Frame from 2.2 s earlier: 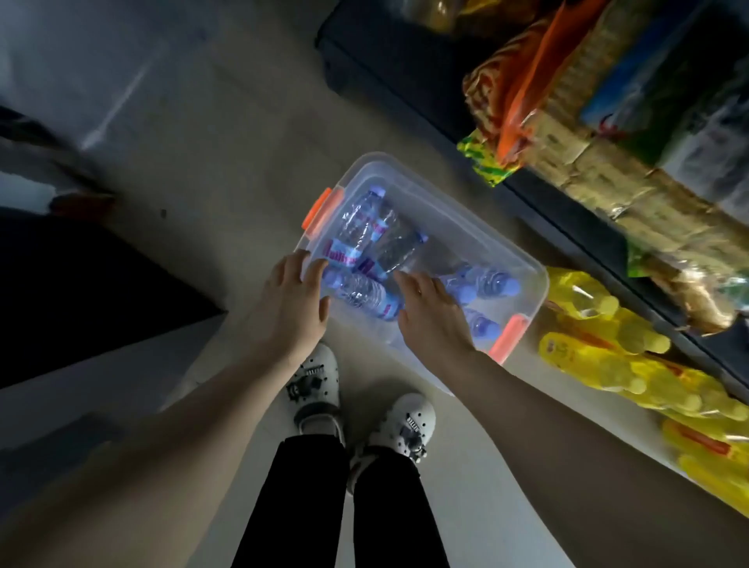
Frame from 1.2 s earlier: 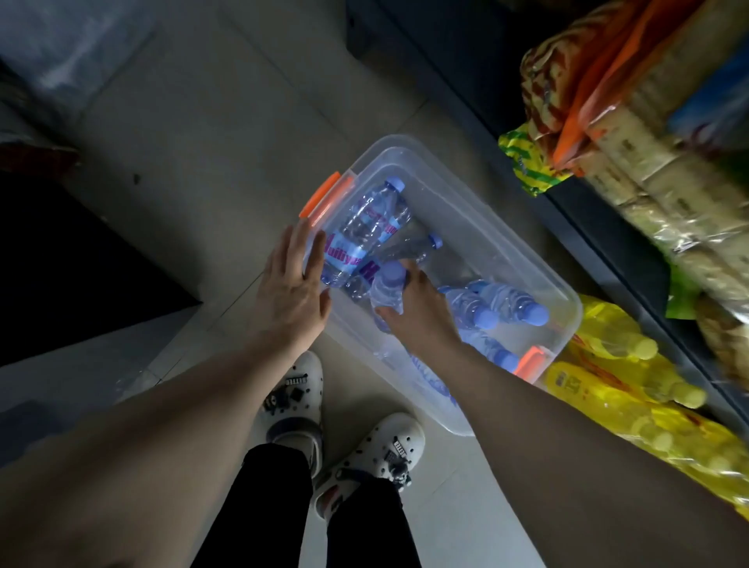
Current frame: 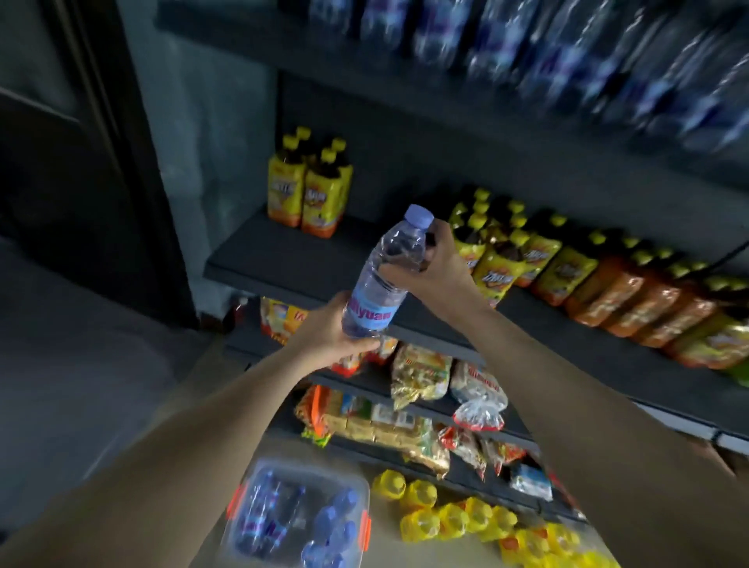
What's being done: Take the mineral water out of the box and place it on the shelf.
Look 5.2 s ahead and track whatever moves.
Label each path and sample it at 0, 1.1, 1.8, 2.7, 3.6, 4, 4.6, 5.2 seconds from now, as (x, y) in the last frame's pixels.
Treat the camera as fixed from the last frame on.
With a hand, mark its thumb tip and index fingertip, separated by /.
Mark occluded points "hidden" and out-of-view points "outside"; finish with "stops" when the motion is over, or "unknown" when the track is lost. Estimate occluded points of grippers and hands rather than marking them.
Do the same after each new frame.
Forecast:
clear water bottle with blue cap: (386, 274) (707, 8) (656, 52) (638, 50) stops
clear water bottle with blue cap: hidden outside outside outside outside outside (709, 65) (714, 64)
left hand: (381, 346)/(364, 307) (592, 36)/(574, 1) (598, 43)/outside (590, 52)/outside outside (739, 55)/outside (666, 41)/outside (650, 73)/(636, 7)
right hand: (383, 269)/(415, 230) outside (654, 37)/(678, 37) (634, 48)/(672, 31) outside outside (699, 57)/(725, 49) (687, 72)/(720, 60)

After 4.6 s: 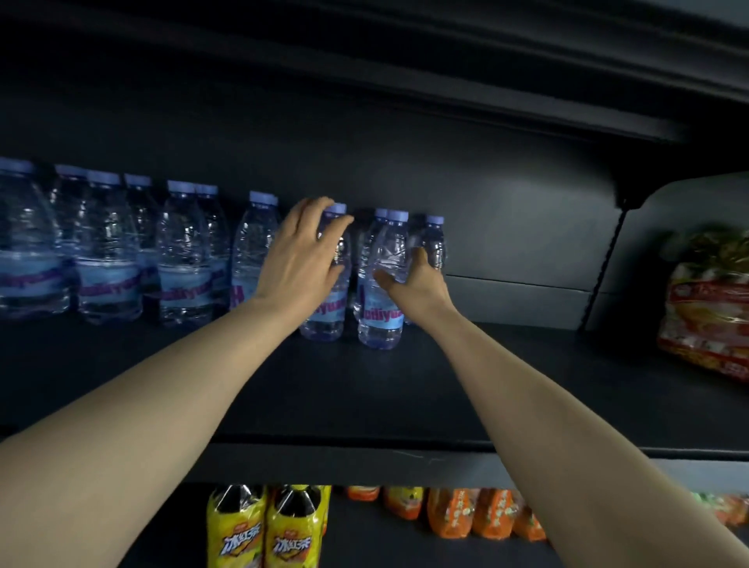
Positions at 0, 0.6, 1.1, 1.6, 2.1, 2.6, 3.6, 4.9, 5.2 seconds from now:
left hand: (336, 267)/(340, 217) (345, 289)/(308, 238) (322, 298)/(297, 245) (38, 484)/(40, 424) outside outside outside outside outside
right hand: (378, 271)/(407, 257) (378, 283)/(408, 266) (380, 295)/(405, 259) (154, 490)/(178, 432) outside outside outside outside outside

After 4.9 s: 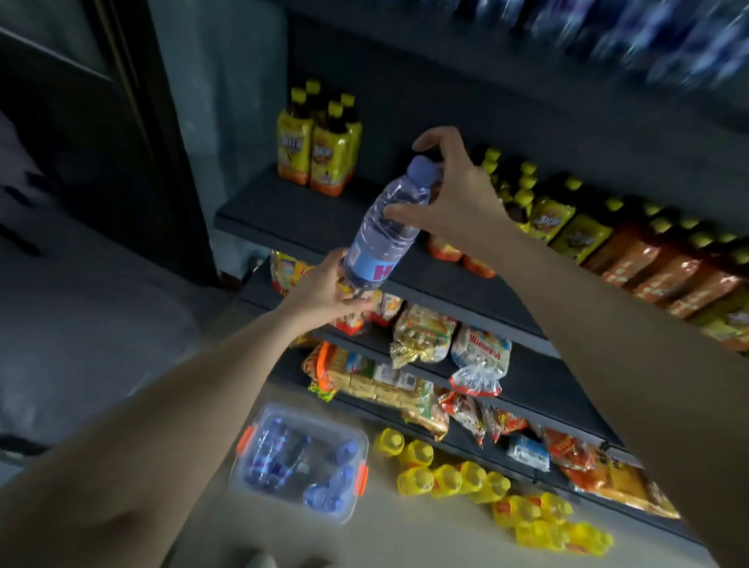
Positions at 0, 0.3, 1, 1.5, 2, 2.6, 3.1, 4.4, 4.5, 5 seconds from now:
clear water bottle with blue cap: (387, 228) (418, 172) outside outside outside outside outside outside stops
left hand: (375, 306)/(355, 255) (418, 267)/(400, 221) (624, 103)/(602, 86) (726, 32)/outside (740, 41)/outside (726, 50)/(689, 21) (727, 46)/(695, 13) outside outside (474, 118)/(473, 75)
right hand: (388, 210)/(420, 155) (409, 127)/(455, 88) outside outside outside (747, 52)/outside (746, 52)/outside outside outside (514, 138)/(546, 86)

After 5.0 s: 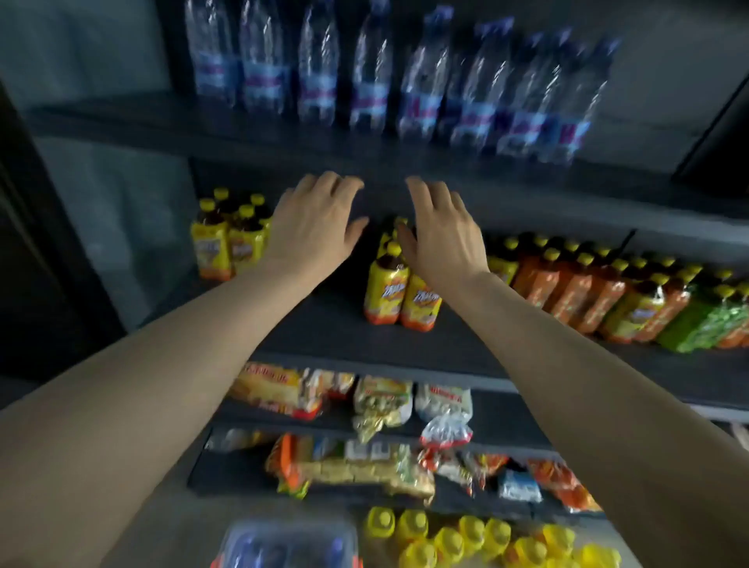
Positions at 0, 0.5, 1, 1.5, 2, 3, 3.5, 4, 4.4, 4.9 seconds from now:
clear water bottle with blue cap: hidden outside outside outside outside (258, 449) (204, 226) (196, 9) (210, 39) (192, 35)
left hand: (363, 219)/(353, 185) (246, 460)/(240, 441) outside outside outside (268, 504)/(245, 465) (242, 306)/(214, 272) (174, 105)/(158, 84) (142, 74)/(134, 55) (185, 91)/(195, 69)
right hand: (402, 228)/(415, 184) (297, 461)/(292, 426) outside/(303, 558) outside outside (243, 426)/(265, 410) (170, 226)/(207, 172) outside (165, 4)/outside outside

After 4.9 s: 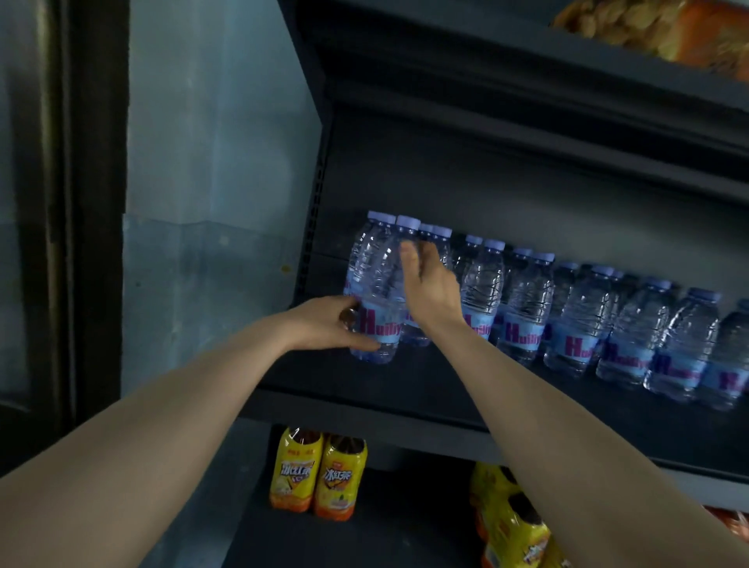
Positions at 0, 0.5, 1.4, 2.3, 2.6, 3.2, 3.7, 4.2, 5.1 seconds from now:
clear water bottle with blue cap: (386, 290) (361, 283) stops
left hand: (378, 349)/(374, 314) (374, 332)/(360, 290) (376, 330)/(361, 294) (461, 436)/(436, 393) outside outside outside outside outside
right hand: (406, 242)/(414, 250) (412, 287)/(454, 261) (415, 288)/(452, 264) (508, 420)/(512, 384) outside outside outside outside outside

